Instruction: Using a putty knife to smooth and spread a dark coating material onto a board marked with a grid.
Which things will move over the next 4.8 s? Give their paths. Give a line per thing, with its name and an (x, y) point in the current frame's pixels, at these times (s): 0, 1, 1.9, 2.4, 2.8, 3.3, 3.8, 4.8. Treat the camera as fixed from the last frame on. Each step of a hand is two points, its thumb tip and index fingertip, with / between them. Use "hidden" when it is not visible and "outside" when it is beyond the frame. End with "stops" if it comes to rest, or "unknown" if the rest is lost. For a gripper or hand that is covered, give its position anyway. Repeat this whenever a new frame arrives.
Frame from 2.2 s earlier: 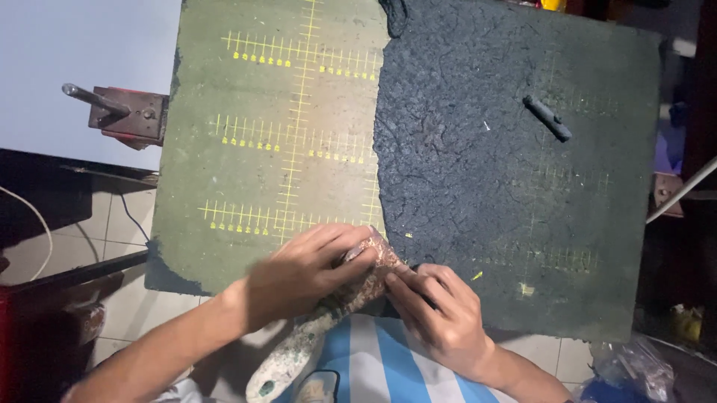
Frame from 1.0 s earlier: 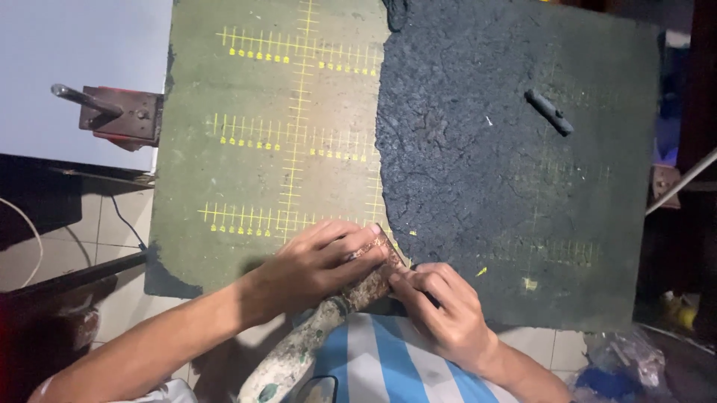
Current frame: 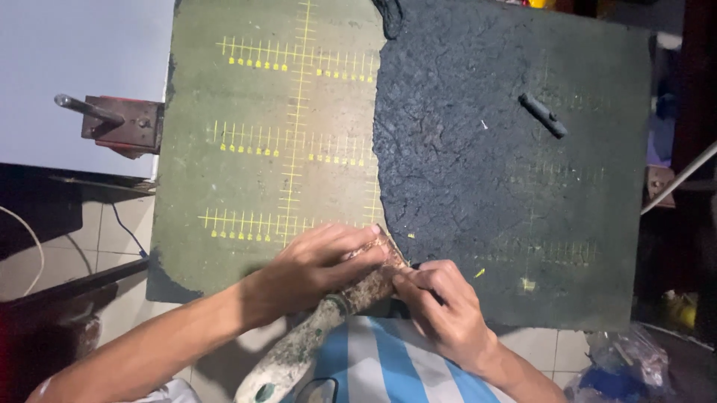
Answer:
rusty putty knife with paint-crusted green handle: (324, 316) (331, 310) (334, 315) (334, 310) (338, 313) (333, 318) (338, 310) (337, 309)
left hand: (365, 262)/(381, 256) (366, 259)/(385, 248) (363, 261)/(386, 251) (366, 252)/(382, 247) (374, 249)/(380, 250) (367, 256)/(374, 256) (370, 247)/(379, 246) (358, 242)/(376, 244)
right hand: (400, 294)/(398, 279) (411, 289)/(408, 281) (406, 289)/(404, 279) (402, 284)/(401, 277) (408, 276)/(410, 283) (400, 284)/(404, 285) (404, 276)/(407, 280) (402, 277)/(410, 283)

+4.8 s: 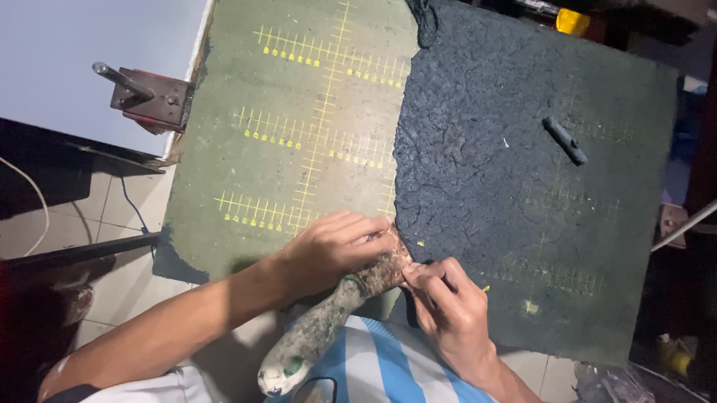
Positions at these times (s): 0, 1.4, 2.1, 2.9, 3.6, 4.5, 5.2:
rusty putty knife with paint-crusted green handle: (341, 303) (344, 320) (346, 317) (346, 315) (349, 327) (350, 328) (356, 314)
left hand: (369, 241)/(387, 244) (375, 256)/(385, 253) (374, 250)/(386, 254) (368, 238)/(382, 247) (374, 251)/(384, 250) (378, 248)/(380, 254) (384, 235)/(387, 241)
right hand: (409, 281)/(416, 288) (408, 294)/(414, 288) (414, 295)/(414, 284) (417, 290)/(412, 278) (424, 296)/(417, 284) (424, 297)/(418, 286) (427, 287)/(421, 274)

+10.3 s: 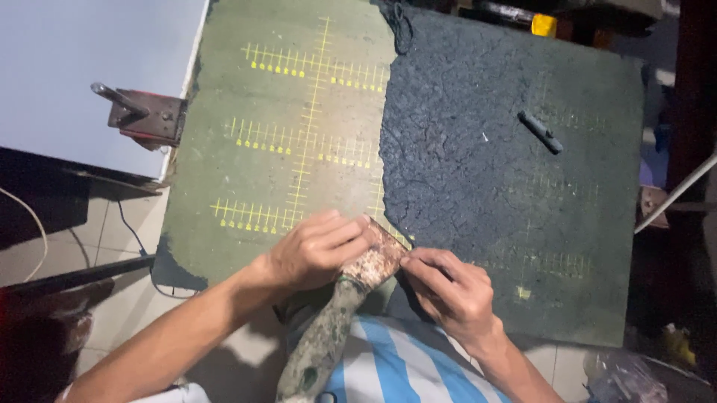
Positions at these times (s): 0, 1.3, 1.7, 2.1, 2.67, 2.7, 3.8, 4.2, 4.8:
rusty putty knife with paint-crusted green handle: (343, 305) (348, 296) (355, 286) (353, 287) (361, 276) (364, 275) (348, 303) (349, 329) (581, 376)
left hand: (367, 240)/(364, 240) (366, 237)/(370, 236) (371, 224)/(371, 231) (373, 227)/(368, 234) (390, 221)/(386, 219) (393, 221)/(392, 215) (365, 251)/(375, 244) (361, 266)/(380, 256) (415, 339)/(401, 277)
right hand: (411, 272)/(409, 264) (405, 265)/(407, 258) (406, 262)/(409, 254) (406, 264)/(406, 255) (421, 249)/(417, 241) (426, 246)/(419, 237) (397, 271)/(398, 257) (393, 287)/(393, 272) (511, 295)/(507, 281)

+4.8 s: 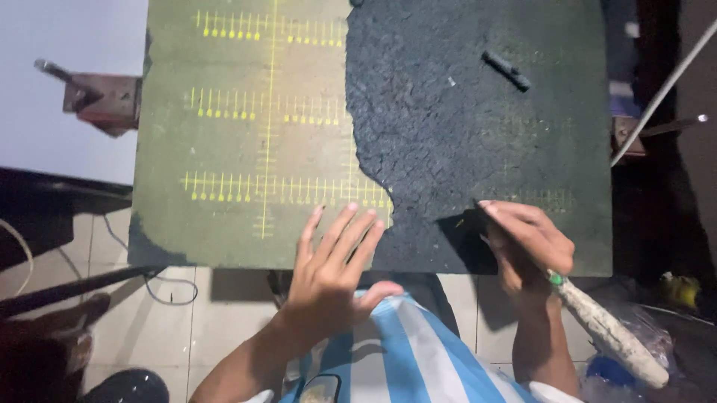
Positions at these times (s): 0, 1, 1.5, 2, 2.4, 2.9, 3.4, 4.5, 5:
rusty putty knife with paint-crusted green handle: (567, 291) (325, 168) (321, 172) (323, 178) (325, 184) (323, 182) (323, 191) stops
left hand: (405, 289)/(381, 226) (355, 238)/(336, 245) (359, 245)/(336, 234) (355, 247)/(335, 241) (355, 247)/(336, 260) (353, 247)/(337, 262) (347, 250)/(333, 264) (350, 252)/(334, 270) (351, 252)/(334, 273)
right hand: (492, 226)/(487, 213) (370, 221)/(354, 194) (373, 219)/(356, 203) (376, 231)/(358, 217) (376, 229)/(360, 219) (374, 227)/(368, 219) (371, 230)/(363, 221) (372, 231)/(376, 224) (371, 229)/(373, 225)

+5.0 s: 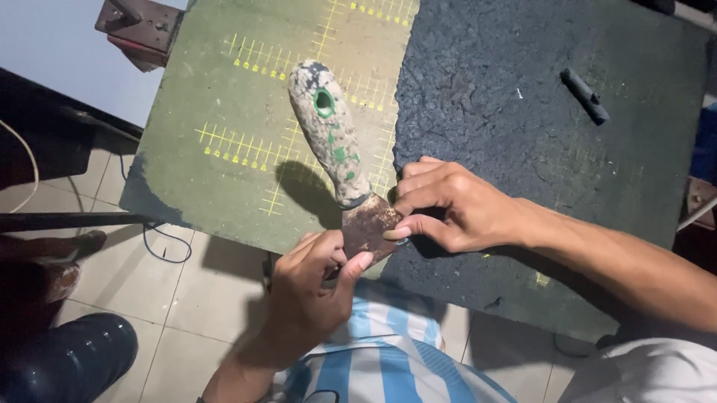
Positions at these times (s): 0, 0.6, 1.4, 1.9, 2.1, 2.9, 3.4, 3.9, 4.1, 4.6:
rusty putty knife with paint-crusted green handle: (348, 180) (345, 182) (351, 190) (349, 187) (352, 193) (344, 173) (343, 170) (339, 160) (343, 150) (392, 157)
left hand: (363, 254)/(338, 272) (365, 256)/(337, 266) (362, 259)/(336, 267) (369, 258)/(338, 270) (371, 261)/(342, 259) (372, 253)/(336, 280) (372, 251)/(338, 275) (368, 249)/(361, 231) (368, 236)/(358, 216) (387, 255)/(382, 247)
right hand: (394, 232)/(396, 229) (395, 228)/(394, 223) (396, 235)/(405, 237) (397, 232)/(401, 230) (402, 234)/(407, 235) (406, 226)/(390, 212) (400, 225)/(389, 209) (397, 223)/(383, 204) (403, 218)/(389, 193) (400, 232)/(390, 226)

